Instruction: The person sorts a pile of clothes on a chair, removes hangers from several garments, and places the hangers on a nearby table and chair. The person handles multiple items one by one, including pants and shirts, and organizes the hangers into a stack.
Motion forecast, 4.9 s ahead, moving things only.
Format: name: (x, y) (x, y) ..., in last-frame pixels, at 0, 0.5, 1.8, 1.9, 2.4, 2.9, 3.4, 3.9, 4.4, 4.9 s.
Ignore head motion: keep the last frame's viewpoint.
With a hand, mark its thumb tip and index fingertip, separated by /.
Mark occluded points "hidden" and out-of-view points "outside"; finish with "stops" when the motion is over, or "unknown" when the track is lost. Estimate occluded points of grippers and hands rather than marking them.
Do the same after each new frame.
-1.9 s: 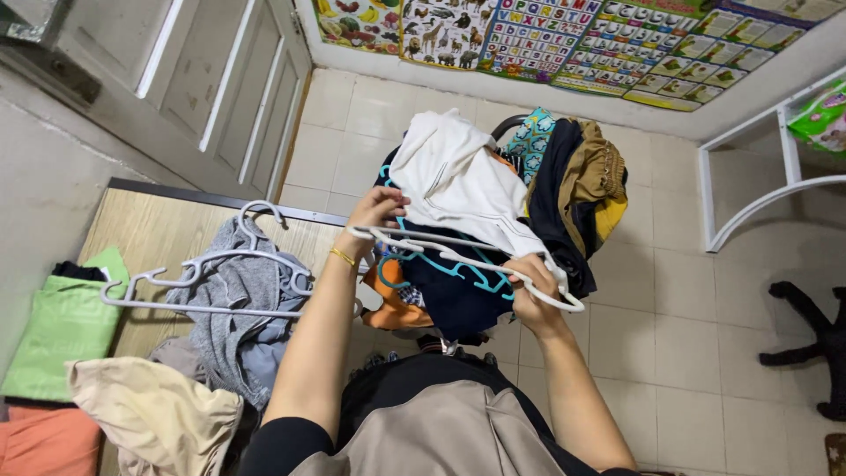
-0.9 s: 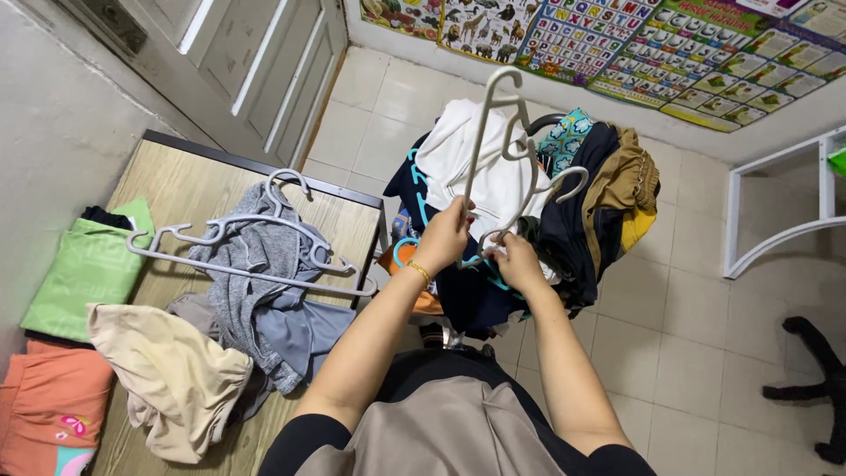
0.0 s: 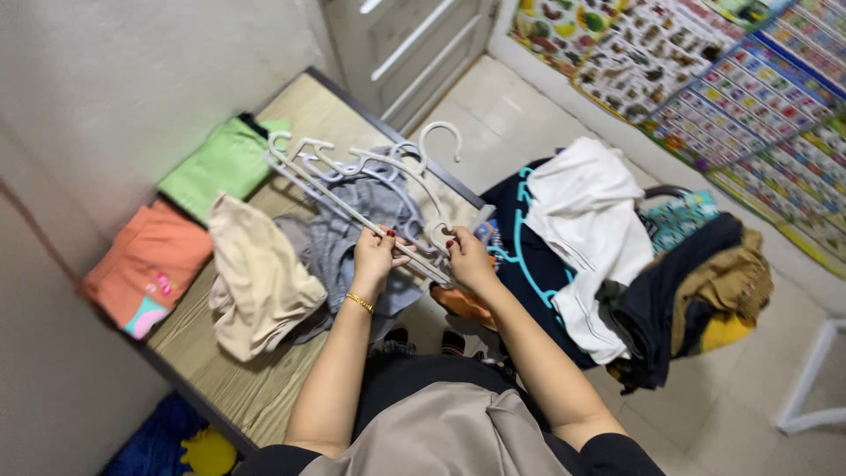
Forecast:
white plastic hanger: (377, 205) (328, 199) (471, 176) (533, 198) outside outside outside outside outside outside
pale gray plastic hanger: (360, 196) (342, 202) (455, 187) (503, 202) (835, 473) outside outside outside outside outside
left hand: (391, 232)/(390, 231) (372, 227)/(366, 233) (409, 203)/(437, 225) (445, 213)/(471, 240) (663, 366)/(663, 404) outside outside outside outside outside
right hand: (448, 241)/(443, 232) (413, 247)/(431, 223) (485, 280)/(515, 259) (511, 296)/(546, 282) (648, 470)/outside outside outside outside outside outside

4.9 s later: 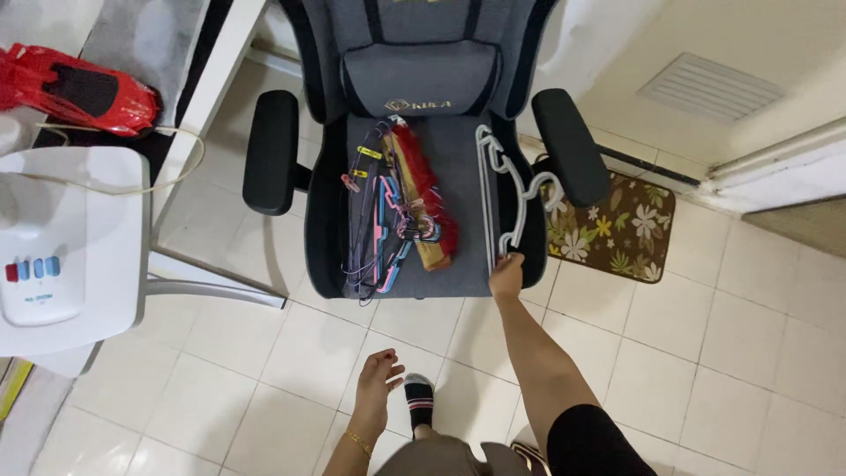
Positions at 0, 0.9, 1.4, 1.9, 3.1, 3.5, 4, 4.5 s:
white plastic hanger: (505, 196) (458, 337) hidden hidden hidden hidden hidden hidden
pale gray plastic hanger: (501, 198) (461, 342) hidden hidden hidden hidden hidden hidden
left hand: (388, 360)/(395, 354) outside outside outside outside outside outside outside
right hand: (504, 256)/(508, 258) outside outside outside unknown

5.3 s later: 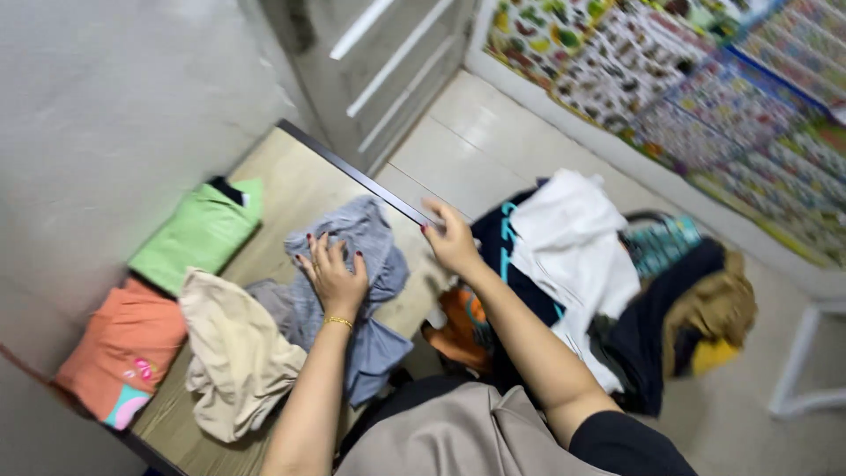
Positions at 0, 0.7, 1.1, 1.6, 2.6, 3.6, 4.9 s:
turquoise plastic hanger: (518, 258) (512, 296) (532, 295) (533, 315) (568, 341) (609, 317) (620, 305)
left hand: (357, 256)/(344, 247) (467, 314)/(460, 302) (501, 312)/(495, 294) (507, 302)/(496, 295) (495, 221)/(493, 215) (520, 235)/(525, 232) (498, 235)/(505, 233)
right hand: (424, 228)/(423, 202) (538, 347)/(544, 336) (533, 346)/(546, 323) (524, 347)/(530, 333) (560, 367)/(559, 359) (635, 350)/(620, 350) (685, 343)/(660, 339)

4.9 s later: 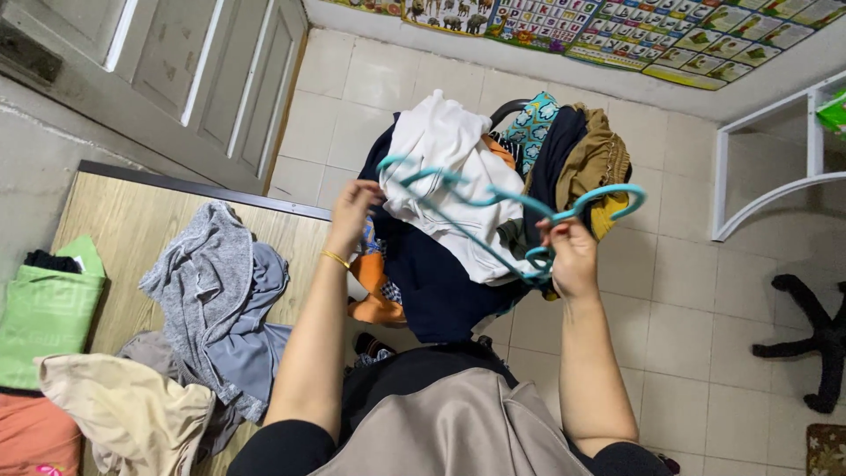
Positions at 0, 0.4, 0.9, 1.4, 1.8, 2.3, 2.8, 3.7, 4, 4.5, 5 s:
turquoise plastic hanger: (489, 212) (591, 173) (585, 195) (504, 168) (410, 192) (444, 240) (671, 396) outside outside outside outside
left hand: (369, 191)/(376, 185) (493, 290)/(501, 262) (482, 279)/(484, 270) (459, 283)/(446, 255) (410, 258)/(426, 253) (453, 307)/(454, 294) (594, 405)/(608, 386) outside outside outside outside
right hand: (560, 221)/(540, 227) (623, 226)/(605, 223) (581, 236)/(568, 234) (525, 207)/(513, 210) (457, 223)/(442, 213) (497, 299)/(485, 289) (720, 384)/(766, 368) outside outside outside outside

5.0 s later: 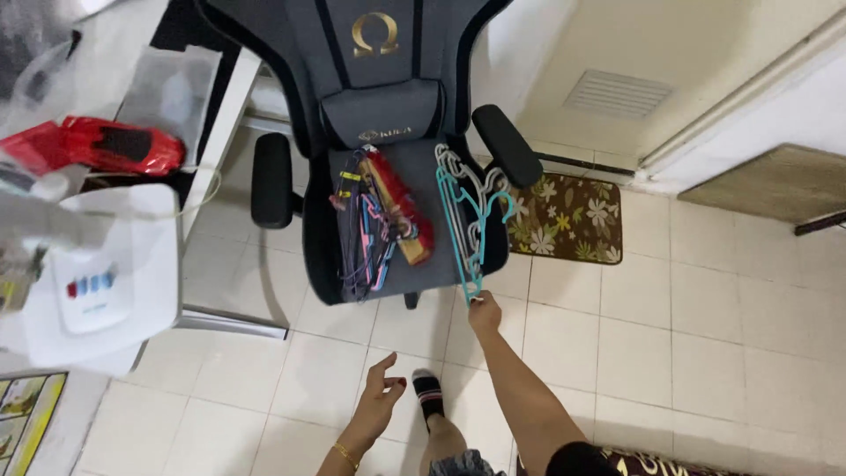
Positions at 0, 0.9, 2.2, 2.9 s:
turquoise plastic hanger: (469, 225) (454, 206) hidden hidden
left hand: (402, 382)/(396, 356) (362, 364)/(363, 347) outside outside
right hand: (475, 299)/(475, 295) (420, 300)/(428, 296) outside outside

